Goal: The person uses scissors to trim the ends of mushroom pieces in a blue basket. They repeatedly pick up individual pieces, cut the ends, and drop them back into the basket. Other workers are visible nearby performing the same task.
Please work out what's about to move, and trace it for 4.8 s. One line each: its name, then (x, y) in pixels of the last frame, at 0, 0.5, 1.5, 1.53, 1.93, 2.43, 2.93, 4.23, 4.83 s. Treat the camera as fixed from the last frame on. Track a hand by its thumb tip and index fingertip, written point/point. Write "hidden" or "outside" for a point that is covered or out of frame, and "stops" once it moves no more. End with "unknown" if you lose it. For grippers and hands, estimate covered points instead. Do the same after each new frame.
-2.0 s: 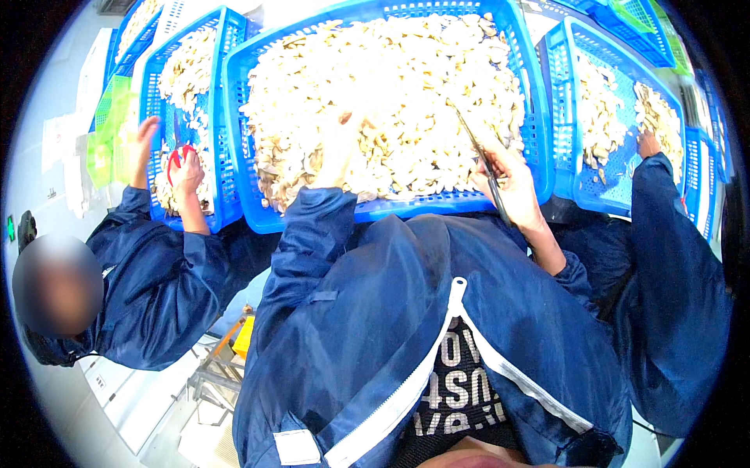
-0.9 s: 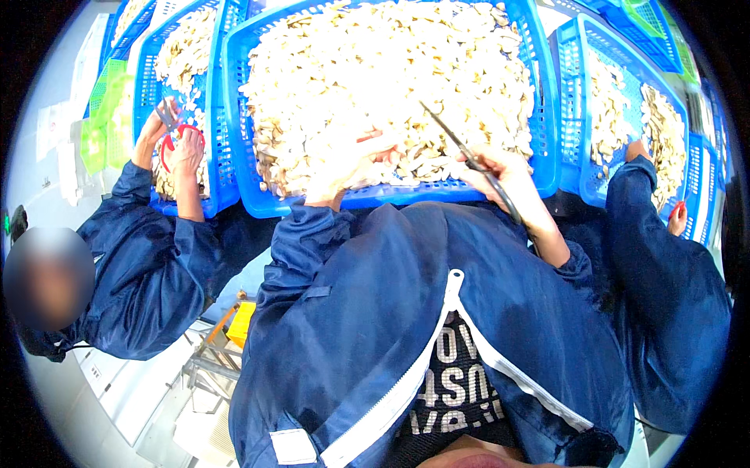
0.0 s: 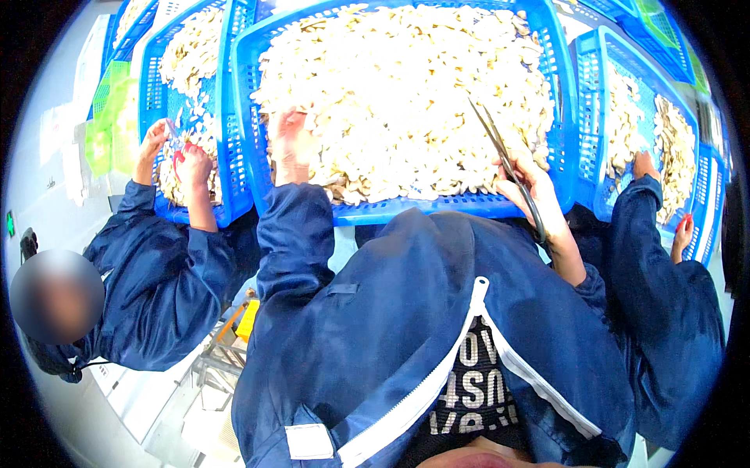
black metal scissors: (507, 165) (498, 160) (492, 153) (492, 151) (487, 150) (485, 154) (484, 153) (473, 160) (478, 161)
left hand: (294, 103)/(308, 103) (367, 88)/(362, 76) (267, 119)/(276, 112) (268, 118)/(271, 112) (337, 123)/(328, 103) (293, 131)/(285, 115) (271, 109)/(265, 98) (313, 112)/(324, 122) (314, 118)/(309, 113)
right hand: (494, 184)/(494, 166) (486, 182)/(486, 163) (481, 175)/(479, 151) (481, 174)/(479, 151) (477, 174)/(474, 152) (474, 178)/(472, 155) (473, 176)/(469, 152) (465, 184)/(462, 160) (470, 185)/(468, 161)

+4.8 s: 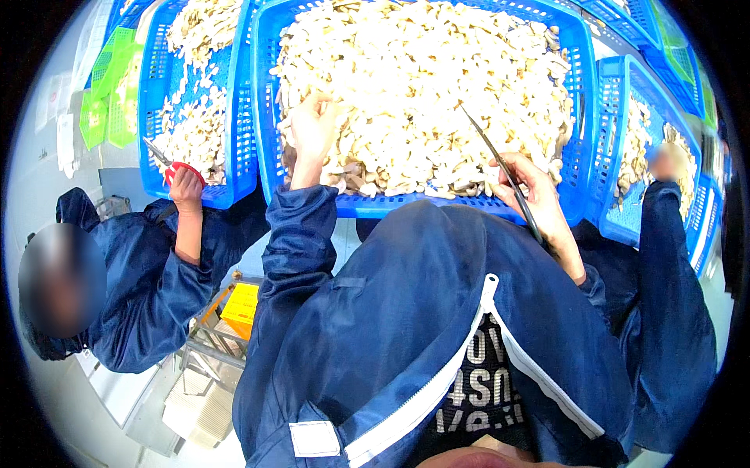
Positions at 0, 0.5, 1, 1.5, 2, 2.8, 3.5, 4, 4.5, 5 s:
black metal scissors: (504, 167) (504, 166) (486, 157) (521, 157) (520, 168) (541, 160) (529, 159) (532, 159) (550, 155) (565, 157)
left hand: (334, 100)/(329, 95) (342, 82)/(346, 87) (390, 98)/(394, 104) (448, 80)/(435, 73) (395, 122)/(389, 105) (335, 160)/(333, 146) (384, 150)/(377, 109) (294, 117)/(286, 100) (300, 145)/(294, 133) (379, 115)/(385, 98)
right hand: (494, 190)/(493, 166) (491, 188)/(493, 163) (475, 177)/(475, 155) (506, 171)/(508, 154) (507, 184)/(511, 163) (524, 177)/(526, 154) (517, 177)/(517, 157) (519, 175)/(520, 154) (534, 169)/(535, 147) (548, 168)/(551, 147)

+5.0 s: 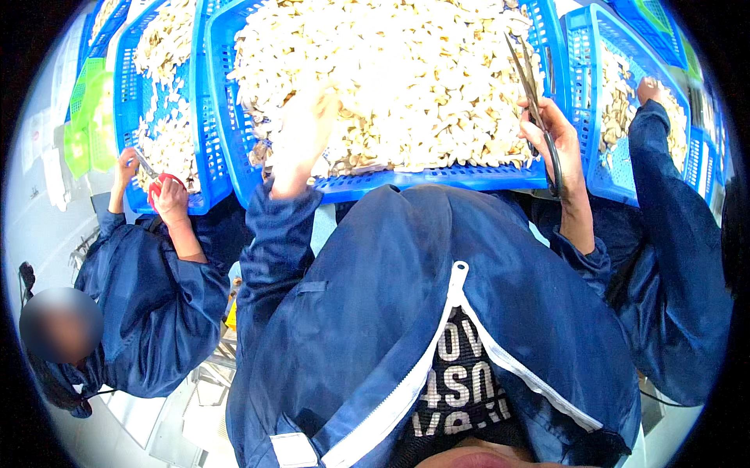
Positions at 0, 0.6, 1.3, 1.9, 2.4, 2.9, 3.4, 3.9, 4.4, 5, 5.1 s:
black metal scissors: (534, 110) (544, 120) (524, 109) (511, 108) (509, 109) (508, 111) (499, 114) (431, 131) (443, 130) (559, 142) (551, 152)
pale mushroom slice: hidden hidden hidden hidden hidden hidden (300, 121) (376, 98) (373, 107) hidden hidden
left hand: (334, 99)/(338, 82) (309, 128)/(316, 126) (250, 150)/(254, 143) (302, 128)/(294, 119) (317, 151)/(308, 146) (326, 150)/(316, 139) (299, 119)/(303, 121) (361, 103)/(379, 104) (361, 101)/(374, 108) (308, 74)/(335, 80) (319, 64)/(350, 67)
right hand: (518, 125)/(518, 103) (526, 135)/(528, 116) (509, 126)/(509, 105) (497, 128)/(494, 105) (497, 130)/(495, 106) (493, 129)/(493, 106) (485, 137)/(482, 111) (423, 150)/(419, 138) (433, 149)/(433, 142) (542, 148)/(547, 132) (537, 156)/(543, 139)

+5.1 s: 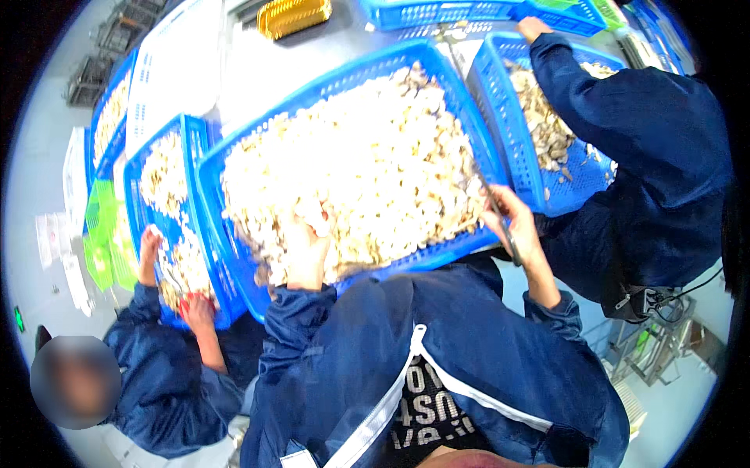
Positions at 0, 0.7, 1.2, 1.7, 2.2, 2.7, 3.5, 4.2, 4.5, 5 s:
black metal scissors: (493, 204) (534, 184) (471, 148) (454, 156) (442, 158) (463, 161) (463, 162) (398, 211) (395, 213) (428, 186)
pale mushroom slice: hidden hidden hidden hidden hidden (278, 177) (267, 188) (329, 202) (342, 202) hidden
left hand: (289, 194)/(312, 191) (235, 173)/(223, 166) (303, 200)/(294, 183) (323, 239)/(304, 214) (357, 194)/(339, 170) (283, 181)/(270, 174) (277, 199)/(264, 180) (324, 208)/(321, 197) (339, 211)/(338, 201) (269, 204)/(284, 201)
right hand: (481, 214)/(484, 195) (517, 197)/(517, 181) (463, 171)/(461, 155) (447, 174)/(443, 157) (433, 177)/(431, 160) (453, 180)/(449, 163) (451, 179)/(447, 162) (392, 230)/(392, 209) (391, 232)/(390, 218) (424, 211)/(419, 190)

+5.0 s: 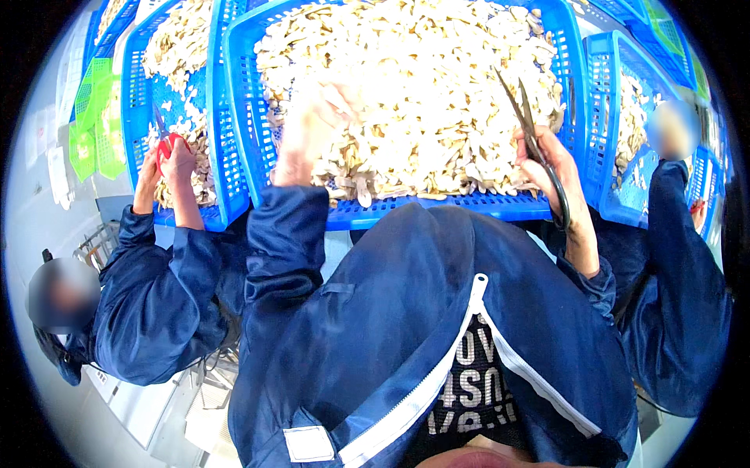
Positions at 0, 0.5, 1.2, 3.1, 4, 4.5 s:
black metal scissors: (531, 140) (541, 146) (548, 168) (483, 177) (551, 177) (547, 175)
pale mushroom slice: hidden hidden (422, 141) (441, 130) hidden hidden
left hand: (321, 88)/(341, 89) (402, 89)/(397, 58) (419, 146)/(410, 125) (431, 135)/(437, 136) (392, 129)/(390, 118) (413, 151)/(407, 141)
right hand: (518, 165)/(517, 138) (525, 161)/(526, 143) (534, 177)/(534, 157) (472, 192)/(473, 179) (535, 185)/(536, 165) (531, 187)/(535, 166)

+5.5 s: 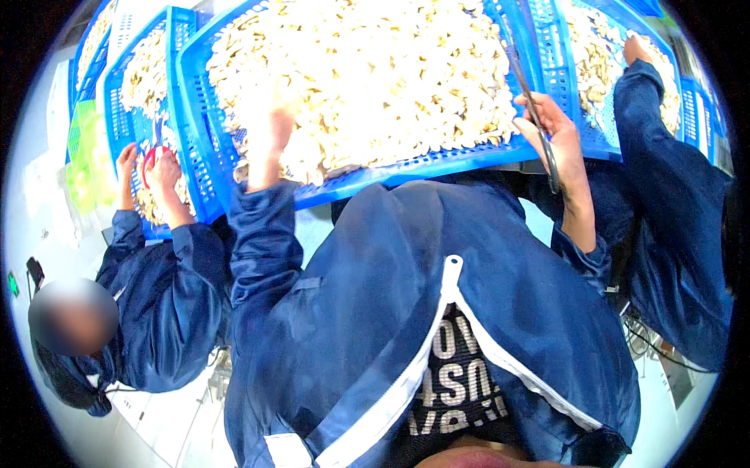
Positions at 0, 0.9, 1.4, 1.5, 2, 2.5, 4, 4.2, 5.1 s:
black metal scissors: (533, 112) (383, 92) (464, 77) (472, 75) (526, 73) (531, 81) (556, 59) (558, 62) (549, 66)
left hand: (302, 99)/(295, 79) (276, 112)/(282, 100) (323, 150)/(329, 140) (302, 128)/(310, 116) (295, 169)/(288, 154) (271, 168)/(263, 152) (251, 131)/(251, 133) (259, 152)/(253, 138) (278, 93)/(281, 78)
right hand: (515, 121)/(516, 102) (397, 101)/(390, 90) (467, 91)/(465, 69) (479, 94)/(476, 71) (523, 90)/(530, 65) (527, 96)/(536, 73) (536, 64)/(563, 60) (539, 68)/(565, 63) (539, 79)/(556, 61)

